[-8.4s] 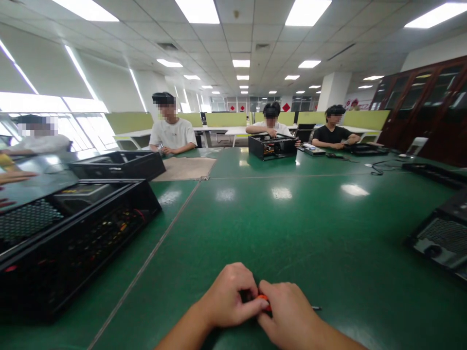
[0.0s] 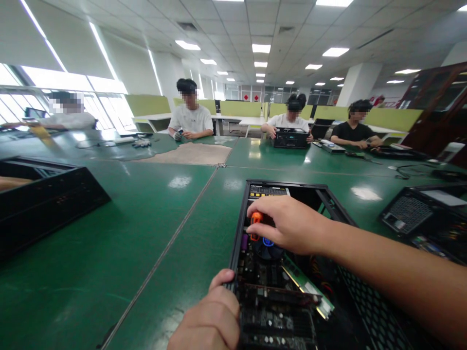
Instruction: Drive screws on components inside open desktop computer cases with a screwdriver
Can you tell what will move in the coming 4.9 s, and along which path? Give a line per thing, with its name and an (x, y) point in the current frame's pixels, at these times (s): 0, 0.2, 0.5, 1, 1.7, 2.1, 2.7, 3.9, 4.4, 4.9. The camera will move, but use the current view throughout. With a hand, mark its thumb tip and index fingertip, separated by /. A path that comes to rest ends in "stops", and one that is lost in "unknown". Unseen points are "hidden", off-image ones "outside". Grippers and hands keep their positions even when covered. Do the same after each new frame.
orange-handled screwdriver: (255, 224) (254, 219) (335, 240) outside (346, 189) (321, 232) hidden (327, 216) (317, 231) (308, 231)
black computer case with dark motherboard: (296, 272) (296, 272) (312, 259) (279, 236) (94, 187) (99, 194) stops
black computer case with red graphics card: (431, 220) (431, 220) (431, 220) (431, 220) (372, 195) (388, 225) (356, 285) (334, 280) stops
right hand: (249, 229)/(247, 221) (252, 218)/(250, 212) unknown

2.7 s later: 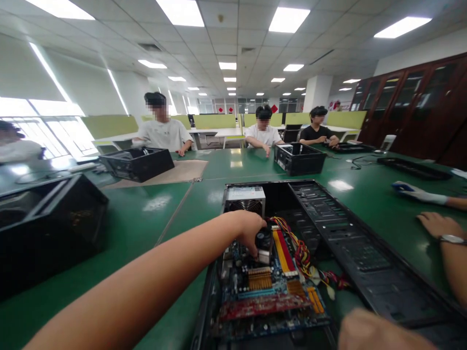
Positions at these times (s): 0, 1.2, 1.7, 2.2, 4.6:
orange-handled screwdriver: hidden (278, 214) (275, 229) (269, 230) hidden
black computer case with red graphics card: (306, 267) (94, 233) stops
left hand: (256, 261)/(265, 230) (261, 257)/(262, 229) (257, 224)/(254, 216) (234, 217)/(220, 241) (294, 285)/(294, 287)
right hand: outside (276, 215)/(269, 216) (275, 229)/(268, 233) (268, 230)/(258, 230) unknown

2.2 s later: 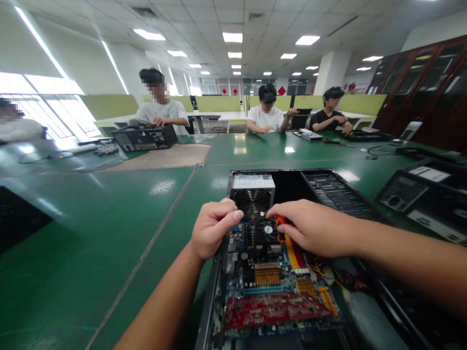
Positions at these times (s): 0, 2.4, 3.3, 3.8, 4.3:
orange-handled screwdriver: (280, 226) hidden hidden (326, 302) (318, 221)
black computer case with turquoise fan: (431, 204) (431, 204) (314, 222) (297, 276) (304, 275)
left hand: (241, 210)/(224, 236) (325, 309)/(318, 303) (252, 286)/(253, 288) (246, 285)/(237, 298) outside

